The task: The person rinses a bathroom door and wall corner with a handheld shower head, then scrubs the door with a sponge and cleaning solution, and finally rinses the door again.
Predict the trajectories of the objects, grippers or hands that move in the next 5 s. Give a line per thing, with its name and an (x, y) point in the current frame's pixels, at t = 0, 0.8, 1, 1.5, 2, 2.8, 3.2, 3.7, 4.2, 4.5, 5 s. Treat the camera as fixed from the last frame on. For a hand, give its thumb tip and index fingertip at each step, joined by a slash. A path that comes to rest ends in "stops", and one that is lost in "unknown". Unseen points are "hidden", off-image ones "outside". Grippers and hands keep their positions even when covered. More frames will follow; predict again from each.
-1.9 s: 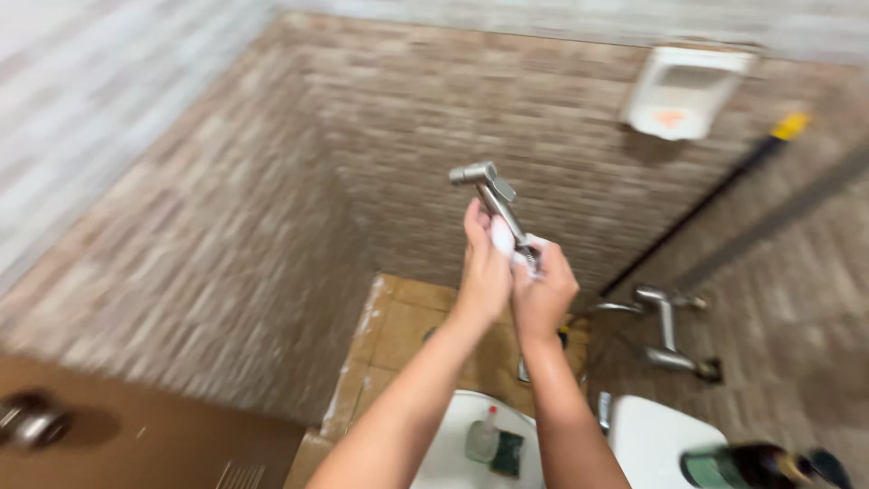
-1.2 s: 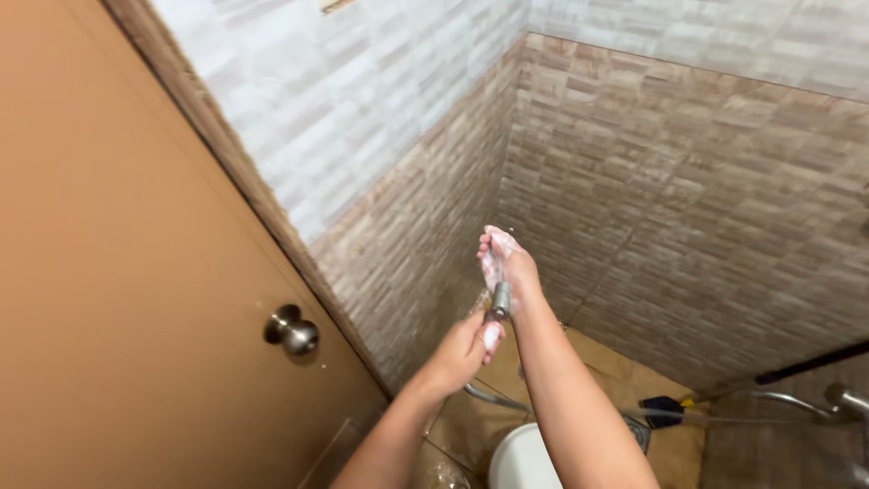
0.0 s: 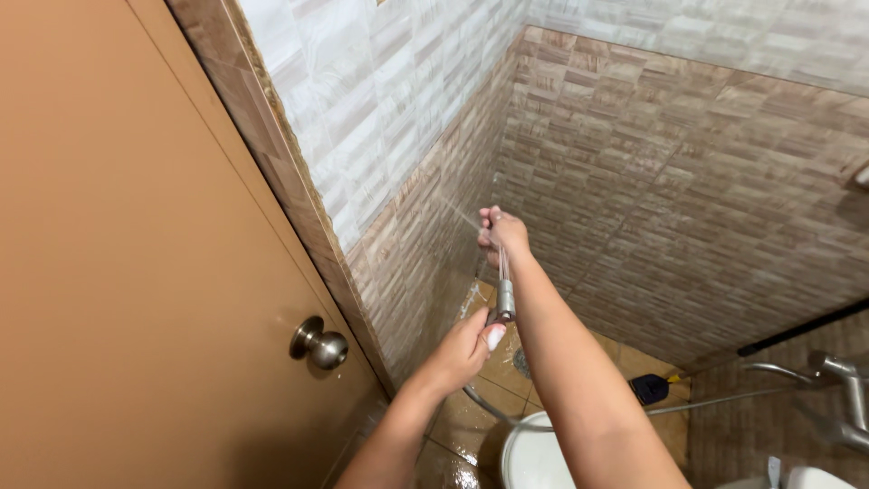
chrome handheld shower sprayer: (504, 306) (507, 295) (505, 294) (514, 286) (503, 343) (506, 302) (544, 224) (531, 158) (495, 138) (487, 149) (479, 162)
left hand: (501, 325)/(493, 332) (503, 318)/(506, 316) (497, 316)/(503, 316) (483, 282)/(486, 266) (450, 257)/(455, 254) (452, 226)/(463, 218) (462, 218)/(470, 211) (453, 190)/(458, 182) (425, 177)/(427, 175) (429, 183)/(432, 189) (432, 184)/(429, 194)
right hand: (494, 208)/(484, 213) (507, 191)/(496, 203) (515, 189)/(499, 191) (536, 291)/(504, 283) (516, 349)/(503, 357) (513, 312)/(504, 306) (550, 236)/(530, 243) (542, 158)/(523, 187) (496, 117)/(501, 163) (489, 126)/(496, 172) (479, 141)/(489, 184)

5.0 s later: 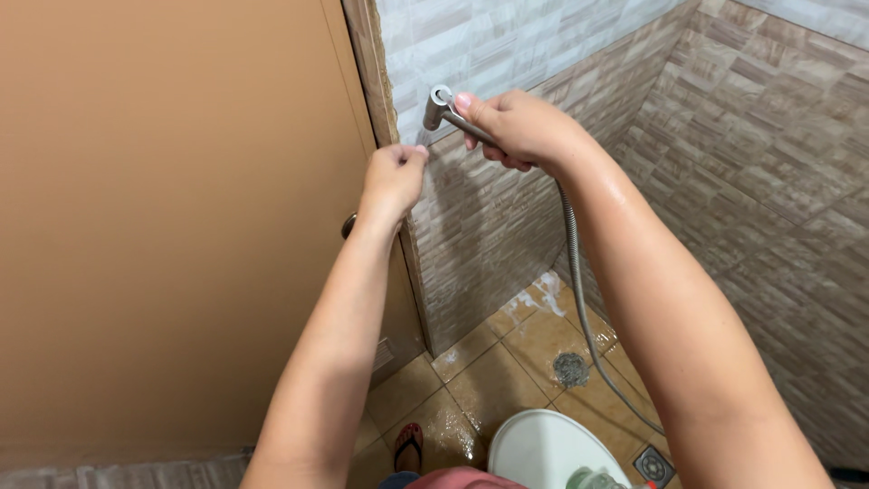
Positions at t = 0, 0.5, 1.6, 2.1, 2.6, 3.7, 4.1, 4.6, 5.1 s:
chrome handheld shower sprayer: (459, 121) (443, 136) (489, 120) (547, 75) (543, 80) (493, 108) (480, 144) (467, 173) (444, 184)
left hand: (423, 145)/(424, 156) (422, 161)/(421, 167) (418, 211)/(421, 210) (419, 207)/(425, 207) (421, 202)/(426, 202) (429, 198)/(436, 198) (437, 201)/(442, 201) (437, 192)/(440, 192) (417, 195)/(420, 194)
right hand: (456, 96)/(474, 147) (444, 114)/(465, 162) (491, 99)/(501, 148) (556, 56)/(550, 107) (553, 66)/(547, 113) (500, 99)/(504, 145) (487, 129)/(490, 173) (470, 157)/(481, 202) (448, 172)/(458, 210)

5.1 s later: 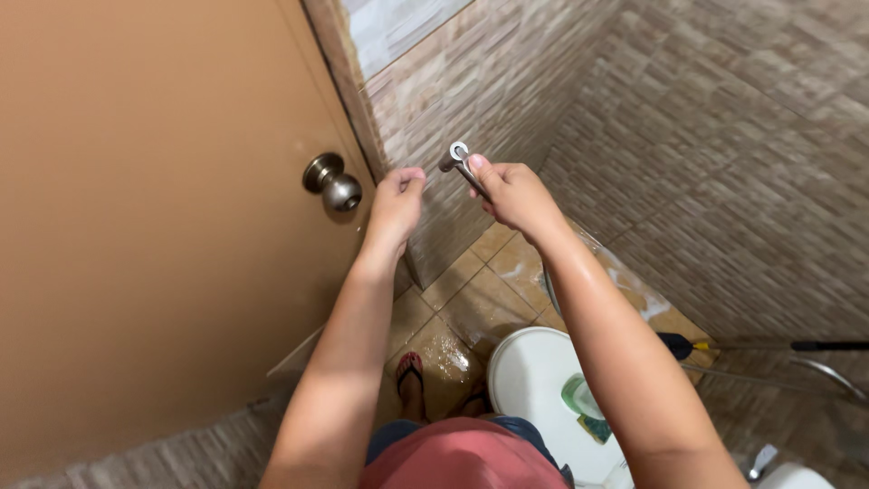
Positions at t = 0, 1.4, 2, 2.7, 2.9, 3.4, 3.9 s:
chrome handheld shower sprayer: (466, 170) (444, 187) (510, 155) (607, 146) (589, 150) (552, 175) (558, 169)
left hand: (421, 173)/(421, 171) (415, 185)/(418, 186) (461, 182)/(463, 183) (476, 185)/(478, 185) (475, 185)/(477, 186) (470, 186)/(474, 185) (465, 197)/(469, 195)
right hand: (473, 157)/(477, 198) (450, 179)/(457, 209) (519, 154)/(512, 176) (613, 145)/(592, 172) (600, 149)/(582, 180) (564, 170)/(556, 199) (572, 166)/(566, 188)

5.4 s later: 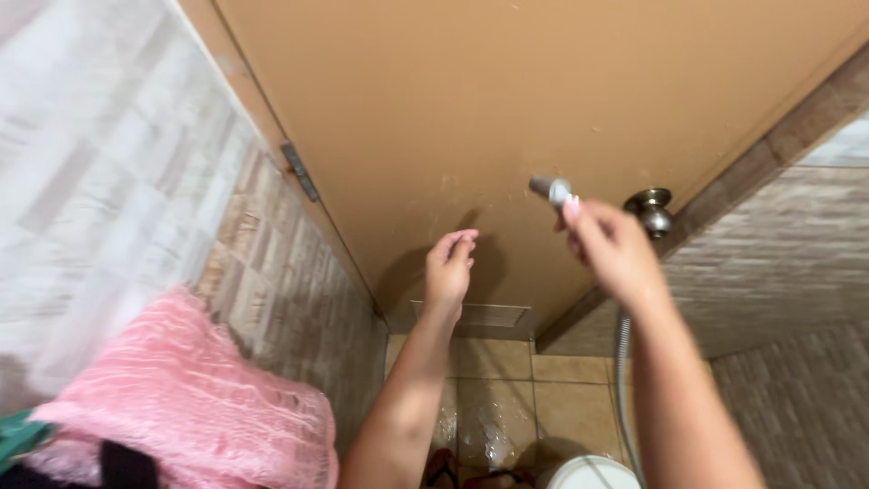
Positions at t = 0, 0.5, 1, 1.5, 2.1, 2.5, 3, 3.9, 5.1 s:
chrome handheld shower sprayer: (558, 197) (675, 67) outside outside (445, 12) (393, 40) (379, 63) (577, 109) (384, 153)
left hand: (467, 237)/(475, 233) (450, 196)/(455, 195) (507, 118)/(500, 131) (476, 106)/(471, 123) (405, 100)/(408, 119) (363, 98)/(365, 117) (348, 112)/(358, 123) (534, 131)/(527, 139) (354, 165)/(359, 166)
right hand: (571, 206)/(562, 233) (669, 43)/(674, 99) outside outside/(564, 2) outside/(456, 38) (371, 0)/(400, 62) (359, 32)/(392, 84) (571, 94)/(588, 131) (381, 140)/(404, 170)

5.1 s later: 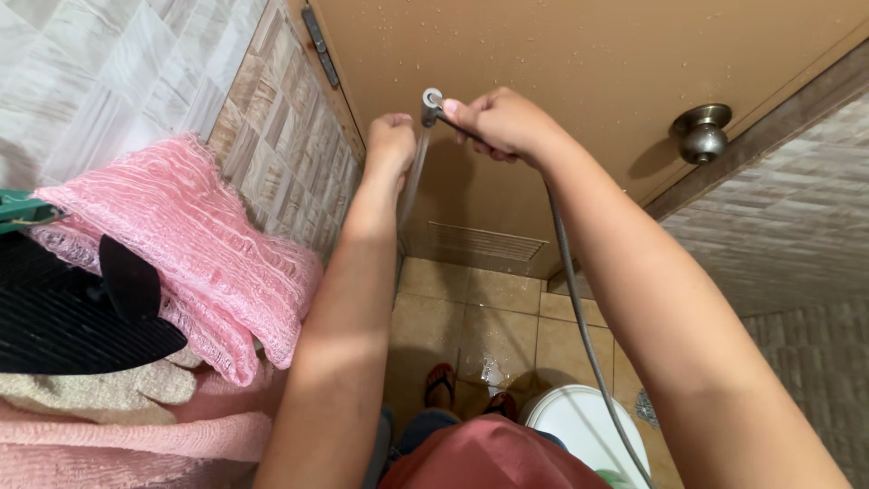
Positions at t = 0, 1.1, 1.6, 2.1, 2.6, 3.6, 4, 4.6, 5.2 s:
chrome handheld shower sprayer: (447, 120) (631, 171) (573, 168) (480, 172) (503, 199) outside outside outside outside
left hand: (407, 116)/(413, 116) (553, 159)/(551, 163) (526, 158)/(527, 162) (460, 169)/(468, 172) (497, 177)/(510, 178) outside outside outside outside
right hand: (446, 104)/(466, 143) (635, 168)/(647, 202) (579, 164)/(587, 197) (487, 170)/(498, 201) (500, 212)/(511, 198) outside outside outside outside

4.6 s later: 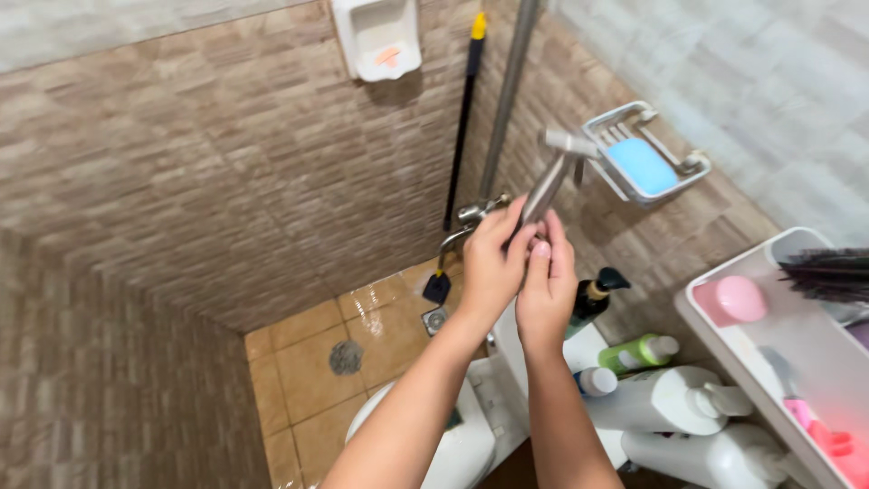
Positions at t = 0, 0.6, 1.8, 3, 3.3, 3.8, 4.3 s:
chrome handheld shower sprayer: (546, 186) (622, 135) hidden hidden hidden hidden hidden
clear spray bottle with red nozzle: hidden hidden (496, 319) outside outside outside outside
yellow and green sponge: hidden hidden (526, 322) (226, 365) (58, 298) outside outside
left hand: (528, 227)/(525, 196) (600, 177)/(597, 149) (518, 309)/(509, 295) outside outside outside outside
right hand: (538, 246)/(546, 217) (586, 218)/(592, 193) (522, 325)/(548, 317) outside/(103, 486) outside outside outside

